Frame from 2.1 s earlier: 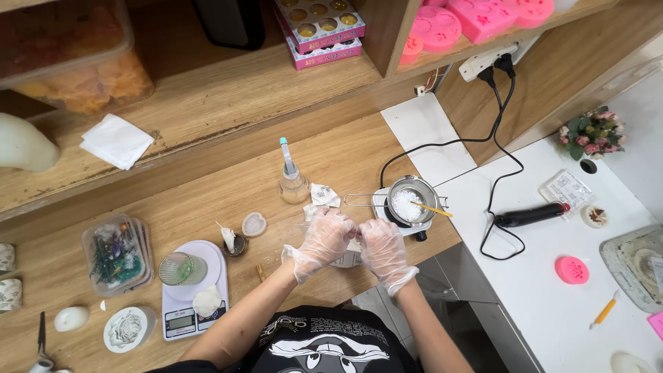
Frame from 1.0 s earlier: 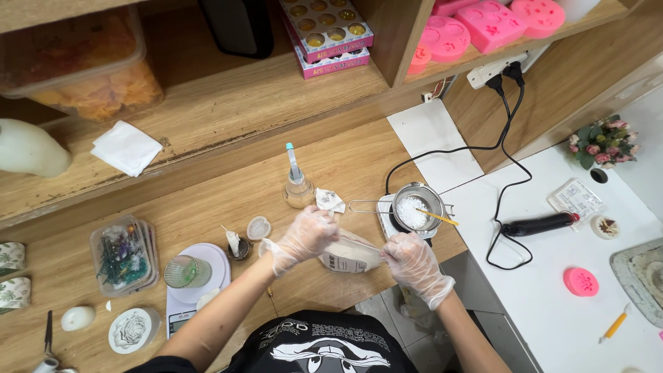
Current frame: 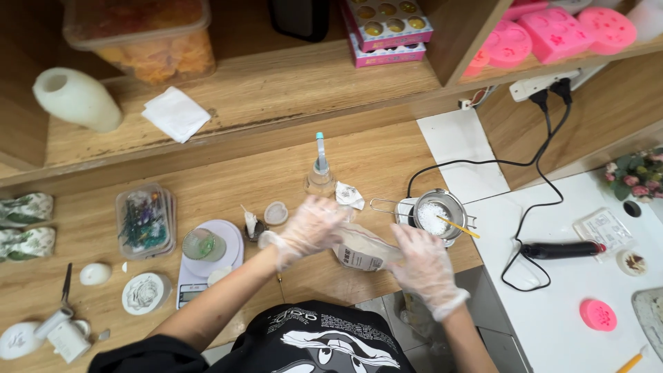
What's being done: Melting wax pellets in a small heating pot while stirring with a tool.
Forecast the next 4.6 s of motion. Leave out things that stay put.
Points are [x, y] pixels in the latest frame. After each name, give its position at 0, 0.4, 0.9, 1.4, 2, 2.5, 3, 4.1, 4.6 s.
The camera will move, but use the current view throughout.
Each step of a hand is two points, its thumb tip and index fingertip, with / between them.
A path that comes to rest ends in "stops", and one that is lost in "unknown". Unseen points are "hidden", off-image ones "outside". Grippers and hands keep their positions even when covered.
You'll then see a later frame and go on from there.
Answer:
translucent zip bag of wax pellets: [363, 249] [358, 249] [359, 247] [278, 171] [259, 149] stops
thin gold stirring spoon: [458, 227] [458, 227] [458, 227] [458, 227] [458, 227] [463, 214] [481, 214] [465, 226] [446, 221]
left hand: [343, 241]/[347, 209] [353, 241]/[342, 234] [330, 230]/[317, 226] [250, 143]/[259, 143] [250, 151]/[217, 137] [361, 270]/[343, 223] [362, 277]/[337, 224] stops
right hand: [387, 263]/[396, 226] [369, 244]/[376, 246] [406, 257]/[409, 256] [455, 258]/[457, 259] [482, 233]/[491, 237] [471, 221]/[467, 215] [483, 226]/[480, 220] [471, 232]/[467, 226] [463, 228]/[456, 223]

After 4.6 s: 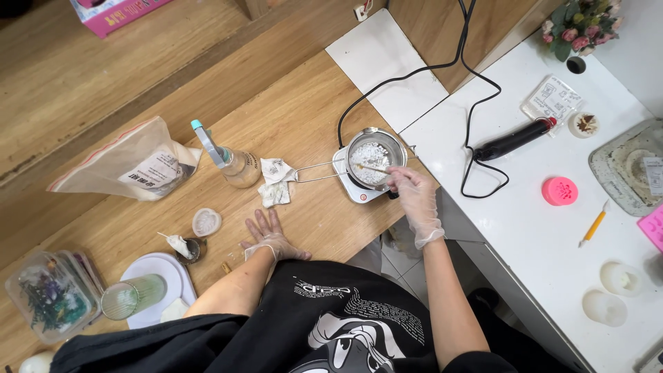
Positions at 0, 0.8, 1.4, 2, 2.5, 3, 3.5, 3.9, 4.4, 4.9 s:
thin gold stirring spoon: [377, 170] [395, 158] [392, 160] [391, 161] [371, 172] [386, 169] [393, 157] [381, 169] [394, 156] [387, 161]
right hand: [395, 173]/[387, 169] [402, 170]/[400, 163] [398, 170]/[397, 164] [397, 169]/[397, 164] [388, 173]/[381, 172] [399, 170]/[395, 168] [397, 164]/[397, 156] [396, 165]/[391, 164] [403, 166]/[400, 163] [396, 167]/[392, 162]

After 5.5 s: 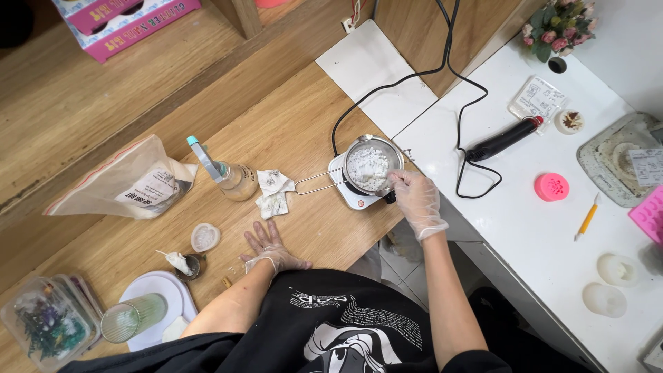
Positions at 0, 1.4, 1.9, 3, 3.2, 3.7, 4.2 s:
thin gold stirring spoon: [381, 178] [367, 173] [382, 174] [388, 163] [391, 166] [391, 167] [376, 174]
right hand: [391, 178]/[389, 177] [377, 179]/[374, 173] [394, 174]/[387, 173] [393, 172]/[390, 165] [396, 171]/[393, 167] [399, 171]/[399, 168] [391, 173]/[383, 172]

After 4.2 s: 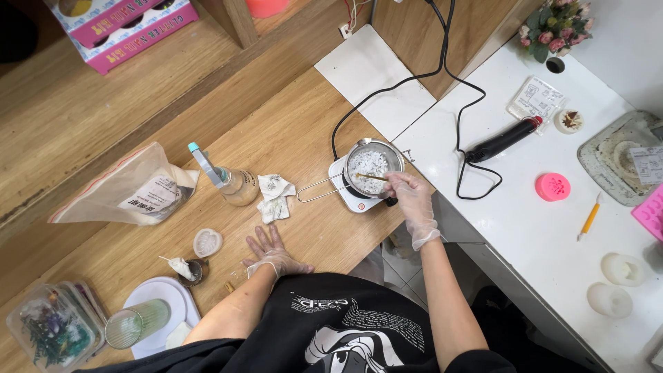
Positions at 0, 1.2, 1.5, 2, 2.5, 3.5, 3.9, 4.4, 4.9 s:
thin gold stirring spoon: [376, 177] [396, 166] [379, 178] [396, 166] [397, 162] [394, 162] [378, 175] [384, 158] [378, 176]
right hand: [391, 176]/[383, 175] [408, 176]/[407, 171] [389, 177]/[385, 174] [409, 172]/[407, 170] [405, 169]/[402, 162] [402, 170]/[399, 163] [392, 175]/[387, 173] [390, 171]/[387, 164] [384, 180]/[379, 178]

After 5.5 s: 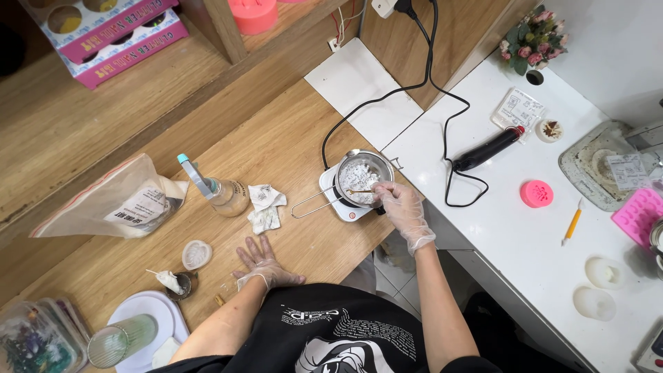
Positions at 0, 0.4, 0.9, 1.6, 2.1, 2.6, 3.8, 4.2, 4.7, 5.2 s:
thin gold stirring spoon: [365, 192] [383, 182] [363, 187] [365, 190] [379, 181] [387, 175] [369, 195] [377, 188] [386, 174] [361, 189]
right hand: [379, 189]/[374, 189] [392, 186]/[388, 185] [376, 189]/[370, 187] [378, 189]/[373, 187] [387, 186]/[382, 184] [394, 180]/[392, 178] [380, 191]/[377, 190] [388, 184]/[385, 187] [395, 179]/[393, 176] [373, 189]/[369, 187]

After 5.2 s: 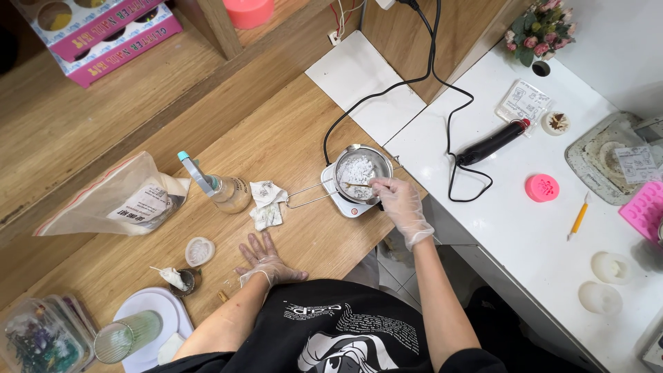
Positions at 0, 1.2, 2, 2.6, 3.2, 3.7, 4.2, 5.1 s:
thin gold stirring spoon: [363, 185] [368, 166] [364, 180] [375, 175] [373, 179] [375, 183] [389, 180] [395, 166]
small steel melting pot with wire handle: [363, 175] [363, 175] [363, 175] [363, 175] [363, 175] [363, 175] [363, 175] [384, 173]
left hand: [309, 276]/[263, 232] [309, 275]/[263, 232] [309, 275]/[263, 232] [310, 276]/[264, 231] [310, 276]/[265, 232] [310, 275]/[265, 231] [310, 275]/[264, 231] [352, 207]/[332, 175]
right hand: [374, 186]/[370, 183] [377, 175]/[375, 168] [384, 188]/[378, 182] [391, 176]/[387, 175] [389, 181]/[384, 181] [390, 183]/[387, 183] [400, 182]/[396, 183] [409, 173]/[405, 170]

